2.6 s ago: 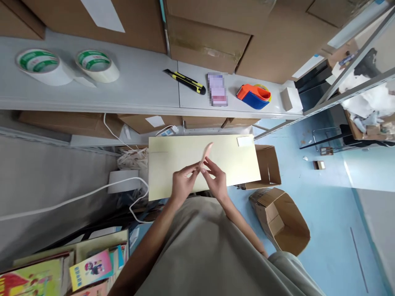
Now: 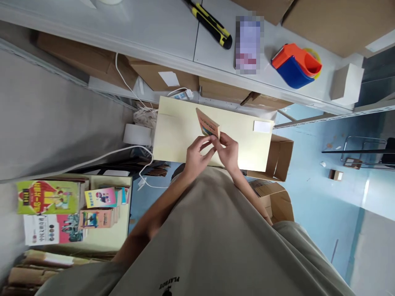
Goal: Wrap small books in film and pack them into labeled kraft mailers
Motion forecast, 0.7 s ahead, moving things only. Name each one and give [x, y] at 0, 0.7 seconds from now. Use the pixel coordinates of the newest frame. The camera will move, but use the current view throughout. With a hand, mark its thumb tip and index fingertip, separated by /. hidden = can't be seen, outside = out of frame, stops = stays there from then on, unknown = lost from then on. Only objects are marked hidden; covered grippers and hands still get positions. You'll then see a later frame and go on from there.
small peach-colored picture book: [209, 127] [203, 145]
left hand: [214, 144]/[212, 137] [198, 145]/[193, 145]
right hand: [211, 135]/[210, 135] [209, 145]/[208, 147]

